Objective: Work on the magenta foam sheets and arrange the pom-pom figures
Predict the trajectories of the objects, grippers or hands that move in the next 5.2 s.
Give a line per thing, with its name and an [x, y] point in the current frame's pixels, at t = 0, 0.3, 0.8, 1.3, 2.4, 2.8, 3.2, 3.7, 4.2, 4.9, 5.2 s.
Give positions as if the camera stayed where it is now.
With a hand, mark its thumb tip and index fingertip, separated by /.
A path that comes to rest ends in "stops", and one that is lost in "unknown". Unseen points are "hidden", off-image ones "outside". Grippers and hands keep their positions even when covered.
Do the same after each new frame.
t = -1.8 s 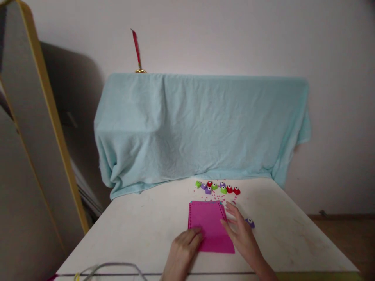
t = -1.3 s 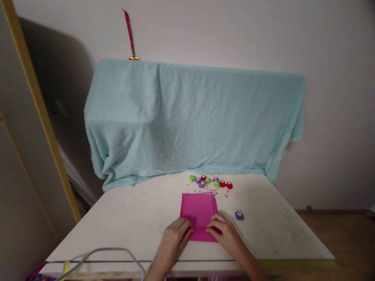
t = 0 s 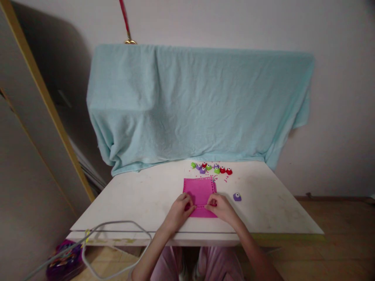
left hand: [195, 206]/[193, 208] [195, 206]/[195, 206] [197, 216]/[203, 211] [183, 222]/[192, 211] [200, 229]/[203, 211] [202, 225]/[205, 210] [202, 225]/[205, 209] [201, 224]/[206, 209] [196, 209]/[201, 203] [189, 226]/[197, 211] [202, 221]/[206, 207]
right hand: [208, 206]/[209, 206] [209, 206]/[209, 206] [209, 206]/[209, 206] [209, 206]/[209, 206] [208, 206]/[209, 206] [220, 201]/[217, 193] [209, 219]/[203, 206] [221, 217]/[214, 209] [229, 209]/[223, 203] [213, 217]/[205, 205] [213, 217]/[205, 205]

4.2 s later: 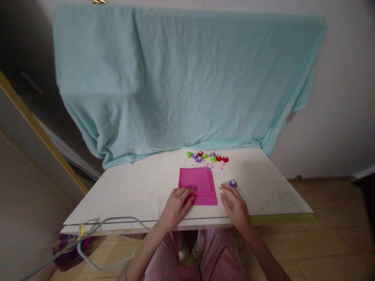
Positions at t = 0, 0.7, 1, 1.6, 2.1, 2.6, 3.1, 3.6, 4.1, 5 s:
left hand: [192, 198]/[196, 192] [185, 214]/[192, 200] [198, 208]/[202, 195] [182, 208]/[192, 197] [173, 212]/[181, 198] [181, 212]/[188, 197] [187, 211]/[191, 198] [187, 210]/[191, 197] [185, 211]/[191, 198] [176, 212]/[182, 199]
right hand: [224, 196]/[219, 190] [209, 204]/[201, 193] [209, 204]/[200, 193] [210, 203]/[201, 193] [210, 203]/[201, 193] [207, 204]/[197, 192] [197, 204]/[190, 196] [213, 203]/[204, 196] [221, 203]/[210, 196] [222, 203]/[212, 196]

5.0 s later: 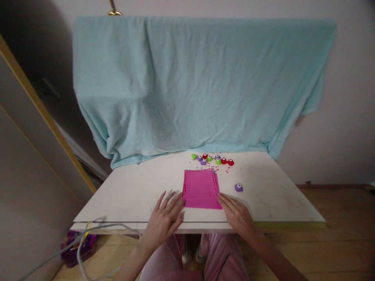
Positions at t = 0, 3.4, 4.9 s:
left hand: [181, 214]/[187, 202] [176, 195]/[180, 187] [186, 199]/[192, 180]
right hand: [228, 207]/[217, 199] [216, 213]/[203, 196] [185, 202]/[185, 201]

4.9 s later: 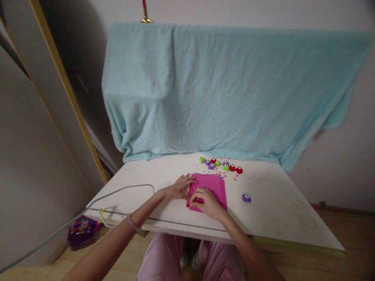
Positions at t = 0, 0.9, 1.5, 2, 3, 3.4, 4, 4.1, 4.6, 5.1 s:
magenta sheet with punched edges: [207, 187] [205, 187] [206, 187] [206, 188] [207, 199] stops
left hand: [191, 201]/[199, 184] [191, 205]/[199, 184] [192, 201]/[199, 185] [192, 193]/[197, 182] [198, 192]/[199, 191] stops
right hand: [190, 204]/[191, 204] [194, 204]/[195, 202] [196, 206]/[196, 202] [197, 193]/[197, 193] [201, 190]/[200, 188] [202, 189]/[200, 188] [201, 191]/[201, 190] [201, 192]/[200, 190] [200, 192]/[199, 191] [202, 190]/[204, 174]

